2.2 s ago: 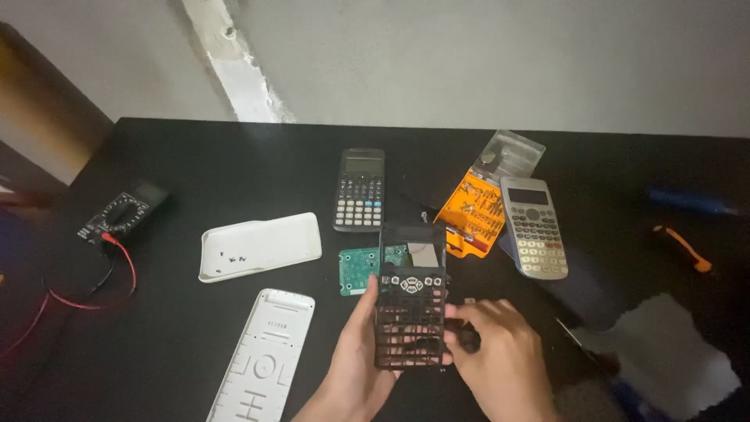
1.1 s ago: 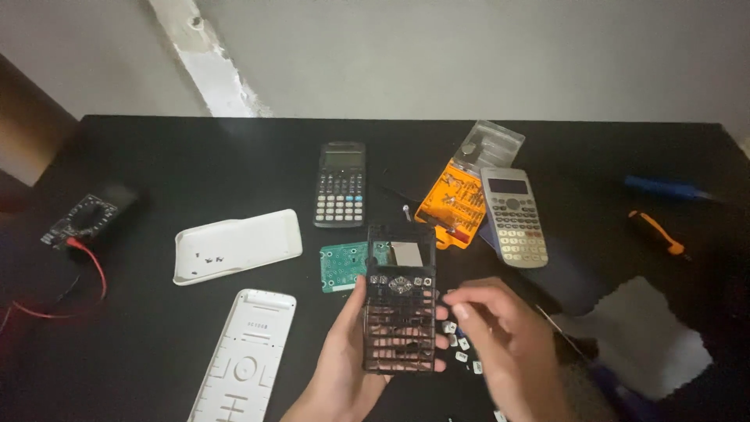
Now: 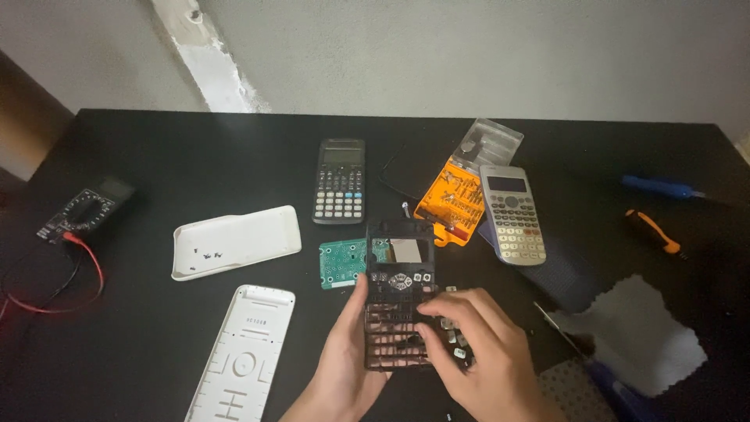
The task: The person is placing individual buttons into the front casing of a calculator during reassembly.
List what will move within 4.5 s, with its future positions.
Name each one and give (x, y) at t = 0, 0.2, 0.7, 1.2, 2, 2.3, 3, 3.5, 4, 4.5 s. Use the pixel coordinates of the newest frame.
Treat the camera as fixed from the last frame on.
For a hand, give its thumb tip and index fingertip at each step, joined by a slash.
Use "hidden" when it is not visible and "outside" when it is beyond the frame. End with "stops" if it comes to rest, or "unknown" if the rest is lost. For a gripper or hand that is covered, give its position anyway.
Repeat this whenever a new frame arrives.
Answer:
black calculator front casing: (401, 295) (401, 295) (403, 296) (372, 275) (379, 275) (395, 285) (404, 296) (405, 295) (416, 302) (412, 302)
small black calculator button: hidden hidden hidden hidden (444, 321) (447, 307) (451, 308) (446, 310) (431, 319) (450, 302)
left hand: (363, 274)/(423, 280) (363, 274)/(423, 284) (367, 276)/(426, 282) (335, 259)/(397, 253) (343, 260)/(409, 264) (357, 269)/(428, 278) (369, 276)/(442, 295) (367, 275)/(441, 298) (382, 281)/(444, 295) (377, 280)/(447, 298)
right hand: (423, 327)/(423, 309) (425, 323)/(427, 314) (431, 321)/(428, 316) (472, 343)/(464, 336) (448, 328)/(443, 323) (449, 321)/(448, 307) (449, 319)/(454, 310) (446, 321)/(448, 314) (430, 332)/(429, 317) (450, 313)/(446, 307)

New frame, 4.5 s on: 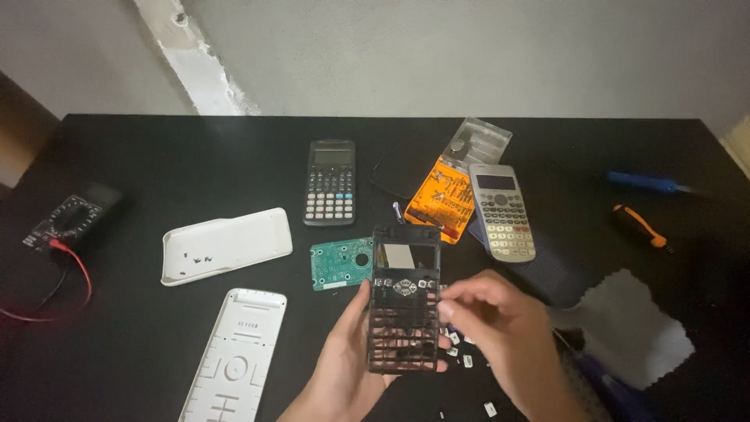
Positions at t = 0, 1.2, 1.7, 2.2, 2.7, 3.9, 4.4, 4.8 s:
black calculator front casing: (404, 300) (356, 263) (387, 283) (376, 293) (333, 297) (371, 306) (369, 308) (350, 300)
left hand: (368, 279)/(439, 295) (336, 257)/(378, 254) (376, 281)/(408, 294) (292, 257)/(369, 239) (272, 246)/(355, 244) (314, 268)/(384, 258) (310, 267)/(386, 255) (286, 257)/(364, 246)
right hand: (442, 310)/(438, 304) (405, 307)/(407, 293) (434, 305)/(416, 298) (422, 320)/(412, 307) (409, 314)/(406, 297) (394, 318)/(405, 317) (391, 325)/(406, 315) (450, 286)/(450, 275)

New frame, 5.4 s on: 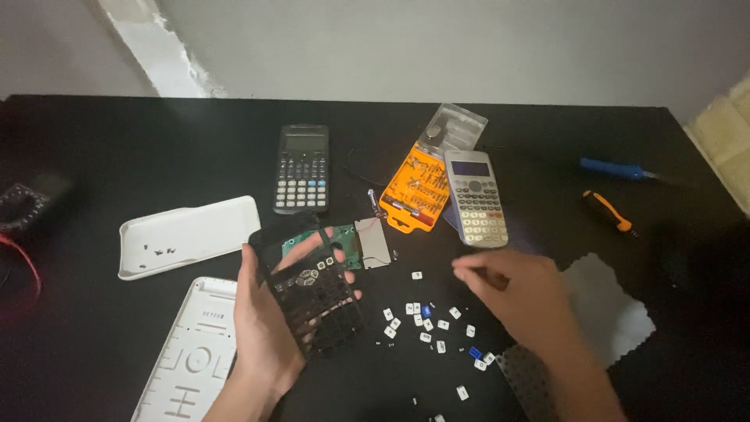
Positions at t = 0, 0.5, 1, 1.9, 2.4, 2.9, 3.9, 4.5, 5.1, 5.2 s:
black calculator front casing: (308, 286) (310, 287) (308, 286) (332, 298) (334, 301) (340, 304) (346, 307) (329, 298) (319, 295) (319, 294)
small black calculator button: hidden hidden hidden (394, 300) (393, 305) (374, 315) hidden hidden hidden hidden
left hand: (247, 245)/(328, 234) (249, 245)/(329, 236) (249, 246)/(330, 236) (278, 248)/(357, 249) (281, 248)/(359, 252) (286, 253)/(367, 257) (294, 258)/(373, 261) (269, 249)/(355, 247) (264, 246)/(343, 243) (266, 248)/(343, 244)
right hand: (461, 276)/(454, 268) (433, 323)/(424, 314) (379, 361)/(379, 339) (395, 311)/(390, 300) (394, 313)/(393, 306) (375, 321)/(375, 310) (381, 320)/(395, 304) (468, 271)/(477, 274) (479, 348)/(472, 344) (473, 351)/(470, 347)

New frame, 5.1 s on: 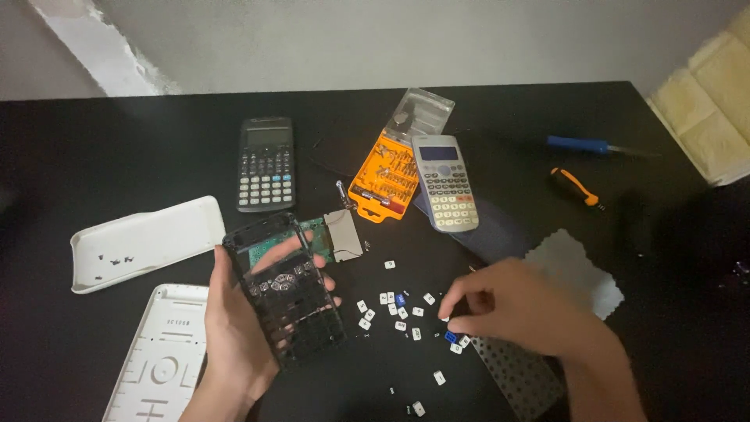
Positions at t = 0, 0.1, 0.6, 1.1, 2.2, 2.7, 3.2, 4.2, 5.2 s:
black calculator front casing: (285, 292) (284, 291) (285, 289) (288, 293) (301, 297) (301, 296) (319, 308) (325, 311) (307, 299)
small black calculator button: hidden hidden hidden (397, 347) (381, 275) (378, 281) (333, 326) hidden hidden
left hand: (219, 246)/(309, 237) (221, 248)/(307, 237) (221, 244)/(314, 237) (222, 245)/(313, 238) (240, 252)/(327, 246) (237, 249)/(328, 245) (265, 256)/(345, 261) (271, 259)/(352, 261) (247, 248)/(333, 248)
right hand: (452, 330)/(446, 328) (445, 334)/(443, 330) (407, 348)/(404, 342) (398, 356)/(397, 352) (390, 279)/(373, 275) (378, 295)/(380, 287) (335, 334)/(331, 323) (338, 321)/(362, 327) (405, 271)/(396, 262)

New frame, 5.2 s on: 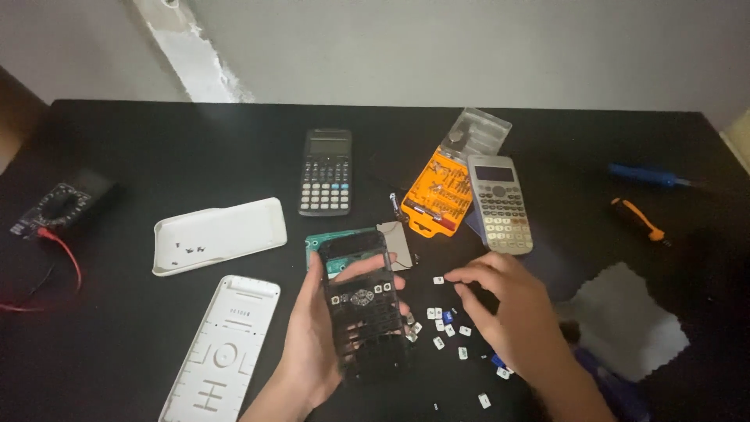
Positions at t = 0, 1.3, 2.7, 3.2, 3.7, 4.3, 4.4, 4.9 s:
left hand: (315, 251)/(391, 260) (325, 256)/(389, 264) (329, 258)/(392, 266) stops
right hand: (457, 289)/(448, 280) (449, 330)/(447, 321) (537, 332)/(533, 318) (524, 332)/(527, 318) (535, 326)/(530, 313) (514, 324)/(509, 317) (519, 330)/(517, 324) (508, 344)/(504, 328)

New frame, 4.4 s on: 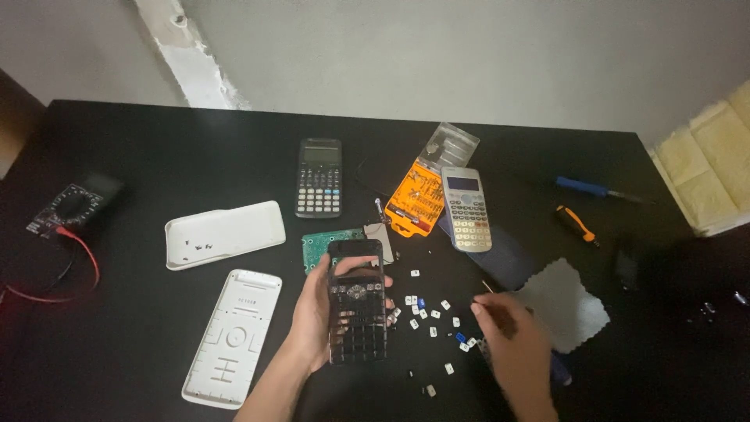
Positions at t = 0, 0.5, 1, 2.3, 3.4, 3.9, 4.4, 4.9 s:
small black calculator button: hidden hidden hidden (378, 295) (384, 291) (382, 288) (380, 294) (354, 309)
right hand: (475, 310)/(474, 306) (467, 321)/(464, 309) (444, 346)/(446, 335) (383, 302)/(377, 293) (382, 299)/(384, 293) (383, 297)/(385, 287) (383, 299)/(383, 293) (358, 311)/(359, 305)

